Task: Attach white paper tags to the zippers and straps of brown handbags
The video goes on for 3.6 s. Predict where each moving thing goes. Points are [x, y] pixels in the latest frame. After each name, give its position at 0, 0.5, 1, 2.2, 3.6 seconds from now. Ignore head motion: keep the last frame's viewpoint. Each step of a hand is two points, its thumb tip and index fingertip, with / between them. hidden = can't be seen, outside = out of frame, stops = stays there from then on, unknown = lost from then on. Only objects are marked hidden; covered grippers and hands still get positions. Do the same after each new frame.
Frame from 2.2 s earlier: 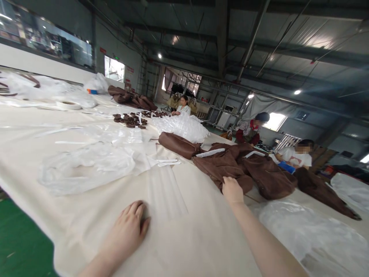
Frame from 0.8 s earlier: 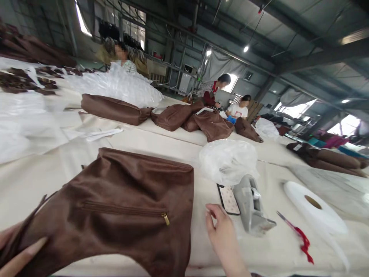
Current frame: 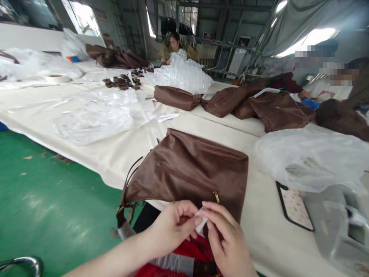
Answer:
small white paper tag: [201, 221] [194, 197] [195, 197] [198, 197] [202, 193]
left hand: [207, 217]/[203, 223] [194, 196]/[192, 202] [193, 200]/[197, 204] [201, 198]/[203, 200] [200, 197]/[204, 194]
right hand: [215, 223]/[204, 209] [213, 203]/[211, 207] [206, 205]/[205, 210] [203, 200]/[200, 209] [202, 194]/[201, 202]

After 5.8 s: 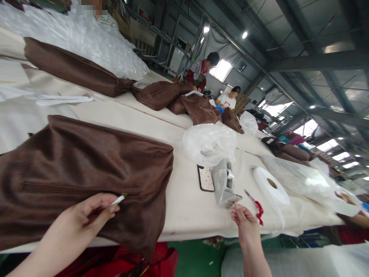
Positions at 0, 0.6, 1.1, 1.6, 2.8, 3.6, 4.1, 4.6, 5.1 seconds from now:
small white paper tag: [118, 200] [113, 207] [114, 207] [118, 213] [117, 214] [112, 213] [113, 217] [116, 211] [112, 212]
left hand: [118, 207]/[114, 202] [109, 213]/[113, 204] [109, 214]/[114, 203] [115, 217]/[121, 218] [115, 220]/[119, 226] [105, 220]/[109, 225] [100, 228]/[107, 215] [105, 234]/[117, 214] [100, 237]/[116, 215]
right hand: [234, 206]/[235, 209] [133, 203]/[134, 214] [119, 205]/[126, 214] [118, 215]/[117, 224] [121, 212]/[125, 228] [111, 214]/[106, 223] [114, 210]/[110, 223] [117, 213]/[110, 219] [119, 213]/[110, 219]

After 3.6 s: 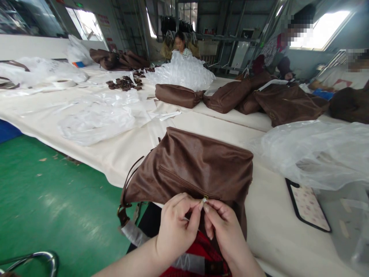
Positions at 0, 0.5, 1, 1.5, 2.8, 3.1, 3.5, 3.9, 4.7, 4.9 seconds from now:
small white paper tag: [203, 202] [204, 205] [206, 202] [203, 200] hidden [217, 186] [218, 189] [218, 188] hidden hidden
left hand: [200, 206]/[202, 210] [197, 210]/[201, 201] [200, 217]/[208, 204] [198, 217]/[207, 205] [212, 188]/[212, 187] [212, 188]/[212, 186] [217, 189]/[210, 184] [216, 187]/[214, 185] [215, 186]/[223, 166] [217, 183]/[221, 161]
right hand: [203, 202]/[198, 207] [204, 199]/[201, 209] [207, 203]/[202, 206] [209, 204]/[202, 206] [219, 199]/[217, 201] [220, 188]/[221, 192] [221, 194]/[222, 196] [220, 196]/[221, 199] [217, 199]/[218, 202] [218, 199]/[219, 203]

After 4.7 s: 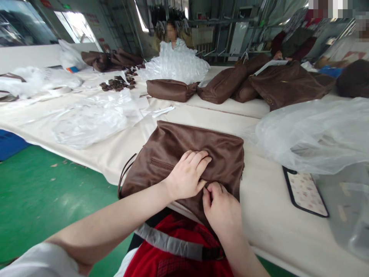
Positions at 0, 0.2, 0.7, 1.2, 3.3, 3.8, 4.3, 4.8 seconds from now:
brown leather handbag: [189, 162] [190, 159] [185, 160] [182, 161] [187, 147] stops
long white paper strip: hidden hidden hidden hidden [305, 146] [288, 166] [269, 189] [212, 178]
long white paper strip: hidden hidden hidden hidden hidden hidden [283, 188] [272, 227]
left hand: [205, 178]/[212, 158] [208, 175]/[210, 153] [172, 156]/[171, 139] [171, 156]/[170, 140] unknown
right hand: [209, 190]/[209, 193] [210, 191]/[211, 194] [199, 184]/[196, 182] [199, 182]/[197, 179] [316, 146]/[308, 147] [296, 169]/[293, 162] [257, 212]/[254, 202] [209, 247]/[198, 226]

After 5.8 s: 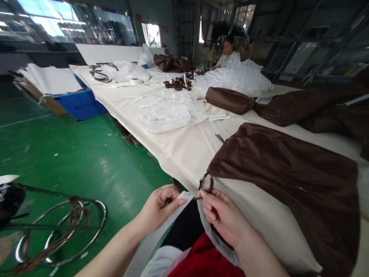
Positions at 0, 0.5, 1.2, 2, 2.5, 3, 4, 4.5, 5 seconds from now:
long white paper strip: [159, 231] [162, 239] [174, 236] [176, 230] [177, 220] [180, 223] [186, 222] [183, 215] [196, 204]
left hand: [186, 200]/[181, 207] [189, 220]/[191, 222] [195, 224]/[197, 224] [198, 212]/[194, 217] [203, 197]/[188, 210] [209, 188]/[196, 198] [206, 180]/[203, 189] [206, 170]/[201, 182] [207, 175]/[200, 187]
right hand: [203, 192]/[201, 197] [223, 188]/[220, 189] [227, 189]/[223, 190] [214, 191]/[209, 192] [219, 177]/[209, 185] [214, 183]/[214, 183] [208, 169]/[210, 172] [212, 166]/[215, 175] [212, 170]/[209, 174]

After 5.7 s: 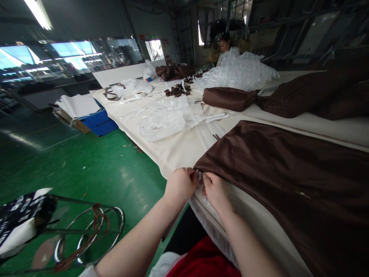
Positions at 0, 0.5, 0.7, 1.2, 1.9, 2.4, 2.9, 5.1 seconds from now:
long white paper strip: [198, 181] [198, 177] [183, 209] [181, 205] [192, 182] [189, 188] [195, 181] hidden
left hand: [195, 172]/[193, 180] [197, 176]/[195, 183] [195, 175]/[196, 182] [197, 171]/[197, 181] [191, 182]/[191, 189] [190, 182]/[191, 189] [195, 194]/[199, 186] unknown
right hand: [203, 175]/[200, 183] [201, 176]/[199, 183] [201, 174]/[198, 179] [200, 175]/[199, 178] [193, 183]/[198, 194] [194, 182]/[197, 193] [195, 180]/[199, 191] unknown

